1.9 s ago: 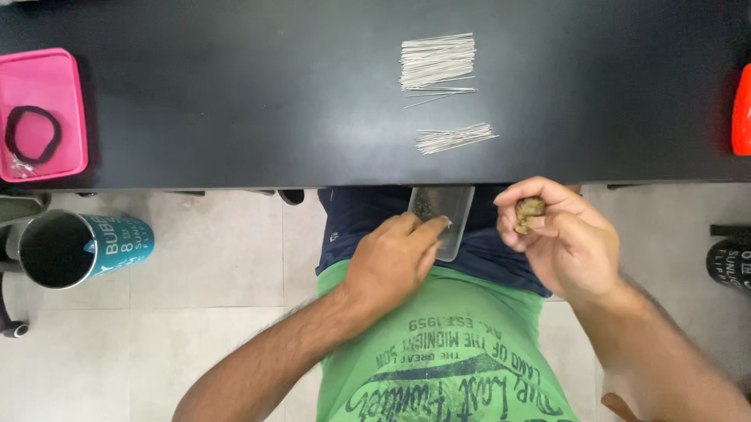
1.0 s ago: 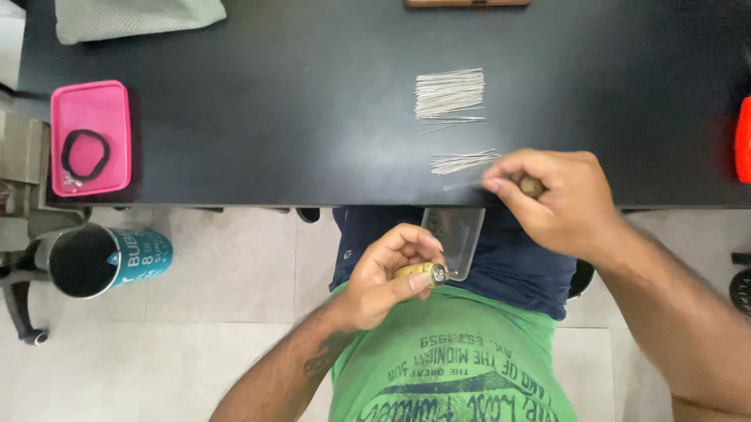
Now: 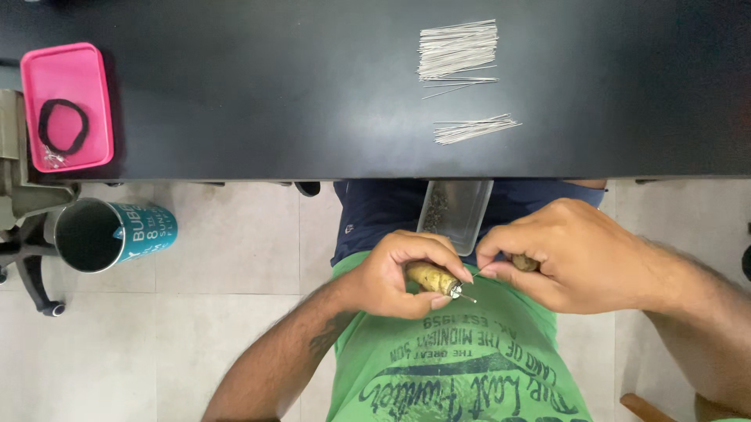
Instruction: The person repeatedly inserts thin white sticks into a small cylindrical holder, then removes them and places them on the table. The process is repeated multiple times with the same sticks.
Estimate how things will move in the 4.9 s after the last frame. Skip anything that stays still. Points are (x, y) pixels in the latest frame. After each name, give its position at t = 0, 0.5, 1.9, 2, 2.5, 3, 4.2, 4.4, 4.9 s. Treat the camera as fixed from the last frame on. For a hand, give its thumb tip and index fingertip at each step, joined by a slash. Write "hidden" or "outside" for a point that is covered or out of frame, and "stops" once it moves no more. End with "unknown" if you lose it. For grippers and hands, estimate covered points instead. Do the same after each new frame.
yellow-handled tool with metal pin: (433, 278) (422, 250) hidden hidden hidden hidden (445, 228) (433, 221) (431, 245)
yellowish cylindrical winding holder: (524, 261) (515, 230) (490, 256) (481, 248) (472, 238) (472, 234) (546, 203) (543, 167) (528, 128)
thin white wire stick: (473, 275) (457, 243) hidden hidden hidden hidden hidden hidden hidden
left hand: (451, 297)/(467, 279) (437, 260)/(447, 240) (459, 252)/(473, 239) (452, 243)/(461, 232) (441, 233)/(455, 224) (447, 233)/(453, 220) (450, 235)/(455, 219) (446, 235)/(442, 203) (440, 254)/(444, 211)
right hand: (490, 270)/(487, 271) (510, 244)/(492, 217) (478, 287)/(480, 222) (477, 266)/(485, 240) (480, 251)/(482, 229) (478, 245)/(479, 223) (551, 215)/(521, 185) (504, 172)/(501, 151) (500, 122)/(498, 120)

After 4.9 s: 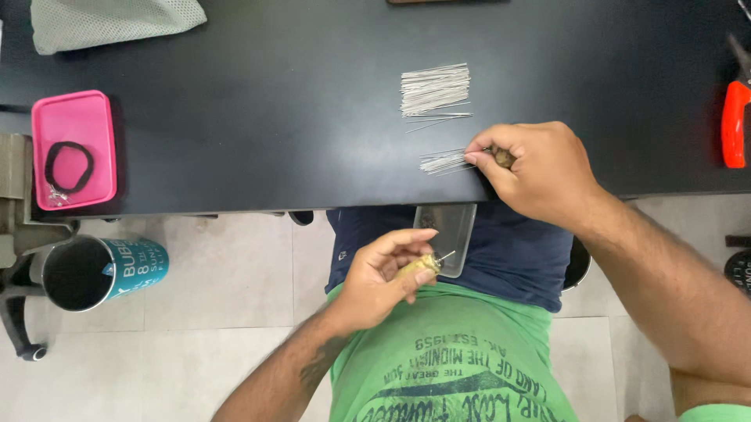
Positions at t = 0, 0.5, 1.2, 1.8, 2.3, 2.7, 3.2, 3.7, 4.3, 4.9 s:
yellow-handled tool with metal pin: (420, 267) (417, 300) (411, 271) (423, 270) (435, 278) hidden hidden hidden hidden (438, 266)
yellowish cylindrical winding holder: (502, 157) (505, 187) (508, 235) (482, 267) (472, 284) (471, 274) (462, 265) (462, 259) (461, 257) (504, 231)
thin white wire stick: hidden (455, 292) (445, 254) hidden hidden hidden hidden hidden hidden hidden
left hand: (429, 276)/(431, 235) (432, 322)/(447, 290) (426, 281)/(434, 260) (436, 282)/(445, 264) (448, 290)/(447, 263) (441, 269)/(452, 258) (430, 263)/(445, 254) (434, 257)/(445, 247) (432, 251)/(444, 244) (447, 264)/(445, 251)
right hand: (477, 153)/(475, 151) (479, 280)/(466, 287) (505, 247)/(482, 233) (485, 285)/(502, 266) (473, 282)/(493, 292) (452, 317)/(456, 242) (454, 282)/(448, 239) (454, 288)/(453, 228) (459, 270)/(466, 246) (502, 236)/(490, 214)

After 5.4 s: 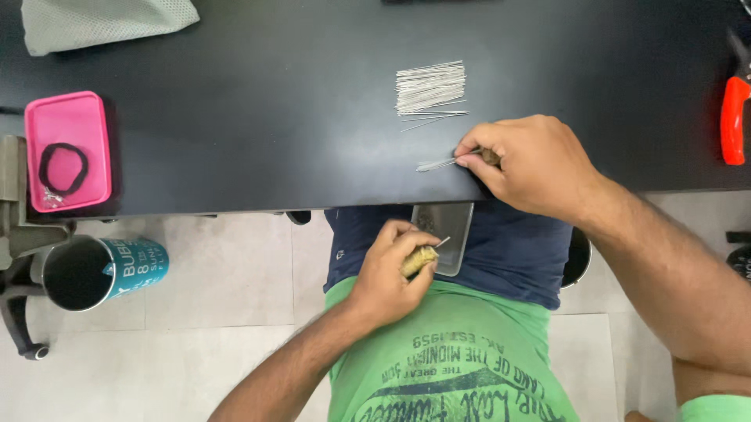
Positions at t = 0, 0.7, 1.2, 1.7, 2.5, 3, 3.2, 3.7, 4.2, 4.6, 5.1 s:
yellow-handled tool with metal pin: (418, 260) (418, 268) (414, 270) (415, 302) (407, 275) (424, 272) (427, 275) (450, 279) hidden hidden hidden
yellowish cylindrical winding holder: (489, 156) (492, 157) (507, 165) (515, 188) (531, 231) (489, 272) (479, 281) (480, 280) (465, 264) (460, 259) (459, 255)
thin white wire stick: hidden hidden hidden (463, 283) (446, 257) (447, 258) (447, 259) (448, 260) (444, 289) hidden hidden
left hand: (432, 262)/(435, 241) (425, 274)/(432, 237) (421, 274)/(429, 237) (422, 316)/(442, 288) (423, 285)/(431, 264) (439, 286)/(449, 263) (443, 287)/(455, 271) (441, 287)/(446, 277) (430, 258)/(457, 237) (429, 256)/(444, 245) (430, 253)/(441, 242)
right hand: (469, 157)/(466, 152) (468, 156)/(469, 149) (478, 158)/(475, 157) (488, 285)/(464, 285) (530, 246)/(510, 219) (488, 290)/(506, 265) (504, 297)/(496, 291) (476, 245)/(499, 308) (468, 277)/(474, 257) (468, 267)/(470, 249) (465, 266)/(464, 243)

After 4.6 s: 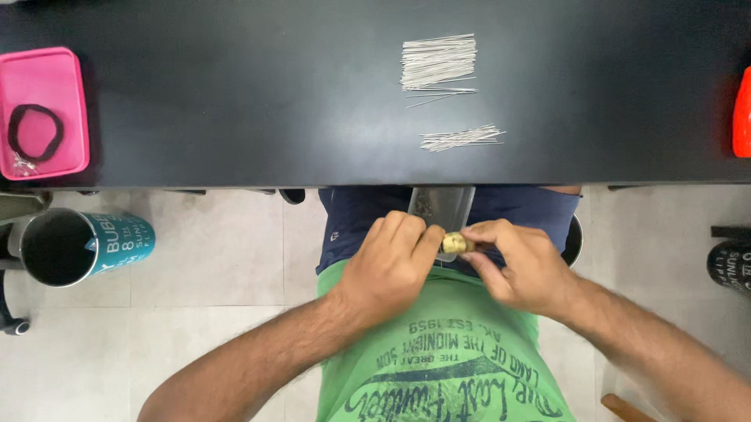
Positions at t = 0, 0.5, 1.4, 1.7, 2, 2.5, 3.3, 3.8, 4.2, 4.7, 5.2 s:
yellow-handled tool with metal pin: hidden hidden (432, 255) (431, 247) (417, 231) (417, 248) (414, 284) (415, 280) (404, 250) (419, 251) (434, 265)
yellowish cylindrical winding holder: (458, 243) (456, 239) (475, 234) (515, 218) (513, 151) (514, 136) hidden hidden (512, 223) (484, 246) (474, 274)
thin white wire stick: hidden hidden hidden hidden hidden hidden (468, 264) (469, 259) (437, 240) hidden hidden
left hand: (427, 239)/(442, 228) (428, 236)/(440, 225) (448, 261)/(443, 217) (441, 247)/(443, 230) (436, 237)/(427, 200) (420, 254)/(428, 210) (421, 296)/(440, 269) (423, 295)/(440, 272) (423, 261)/(428, 237) (440, 261)/(440, 238) (449, 280)/(451, 249)
right hand: (465, 251)/(468, 233) (463, 250)/(462, 227) (469, 241)/(468, 219) (517, 226)/(491, 202) (482, 152)/(478, 128) (485, 132)/(483, 128) (489, 265)/(468, 266) (478, 264)/(468, 260) (506, 237)/(487, 217) (481, 264)/(497, 242) (467, 294)/(494, 272)

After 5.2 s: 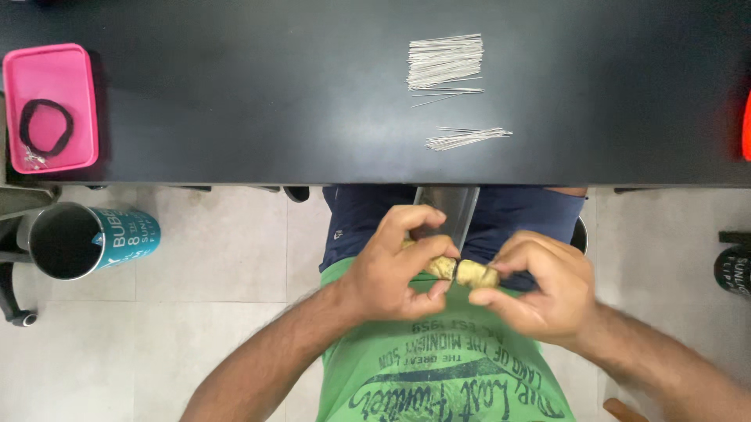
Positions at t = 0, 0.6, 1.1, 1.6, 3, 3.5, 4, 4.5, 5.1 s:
yellow-handled tool with metal pin: (437, 265) hidden hidden hidden (418, 234) (417, 248) (415, 278) (412, 262) (417, 250)
yellowish cylindrical winding holder: (476, 274) (462, 250) (460, 240) (458, 237) (527, 196) (515, 142) (513, 186) (511, 237) (484, 247)
thin white wire stick: hidden hidden hidden hidden hidden hidden (465, 258) (452, 243) hidden
left hand: (452, 280)/(454, 250) (433, 239)/(453, 228) (430, 235)/(440, 226) (427, 231)/(444, 218) (429, 241)/(427, 201) (428, 256)/(430, 210) (430, 297)/(441, 271) (428, 274)/(439, 252) (438, 262)/(439, 237)
right hand: (469, 294)/(497, 274) (470, 259)/(475, 251) (465, 250)/(469, 230) (461, 248)/(465, 228) (488, 199)/(484, 182) (488, 132)/(488, 129) (482, 270)/(458, 268) (468, 255)/(463, 210) (482, 268)/(491, 242)

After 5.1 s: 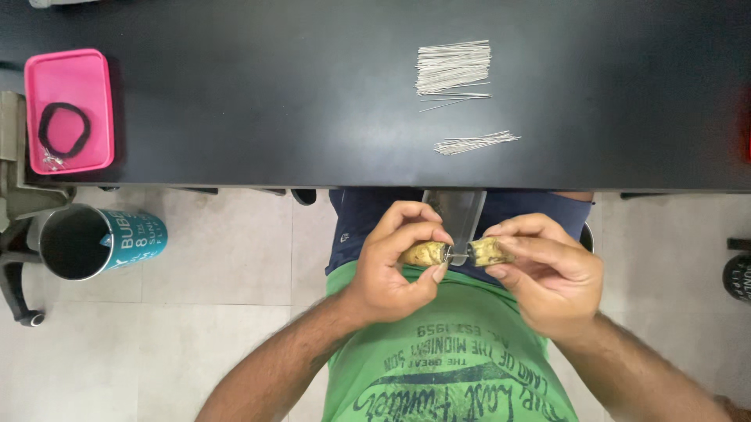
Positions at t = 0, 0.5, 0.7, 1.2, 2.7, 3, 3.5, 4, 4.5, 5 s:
yellow-handled tool with metal pin: (425, 253) (439, 265) (453, 272) hidden hidden (439, 249) (441, 259) (425, 241) (422, 260) (424, 284)
yellowish cylindrical winding holder: (490, 251) (473, 276) (481, 276) (463, 250) (470, 250) (475, 256) (509, 224) (517, 146) (531, 151) hidden
left hand: (445, 265)/(447, 240) (456, 282)/(460, 252) (447, 277)/(450, 264) (428, 241)/(446, 234) (440, 242)/(452, 241) (439, 242)/(476, 229) (453, 257)/(451, 242) (436, 247)/(443, 221) (429, 262)/(436, 227) (434, 298)/(450, 275)
right hand: (488, 271)/(498, 246) (494, 283)/(485, 288) (492, 235)/(499, 293) (478, 253)/(477, 250) (466, 260)/(461, 230) (467, 225)/(471, 275) (508, 229)/(491, 201) (490, 147)/(489, 138) (502, 140)/(498, 140) (489, 265)/(474, 277)

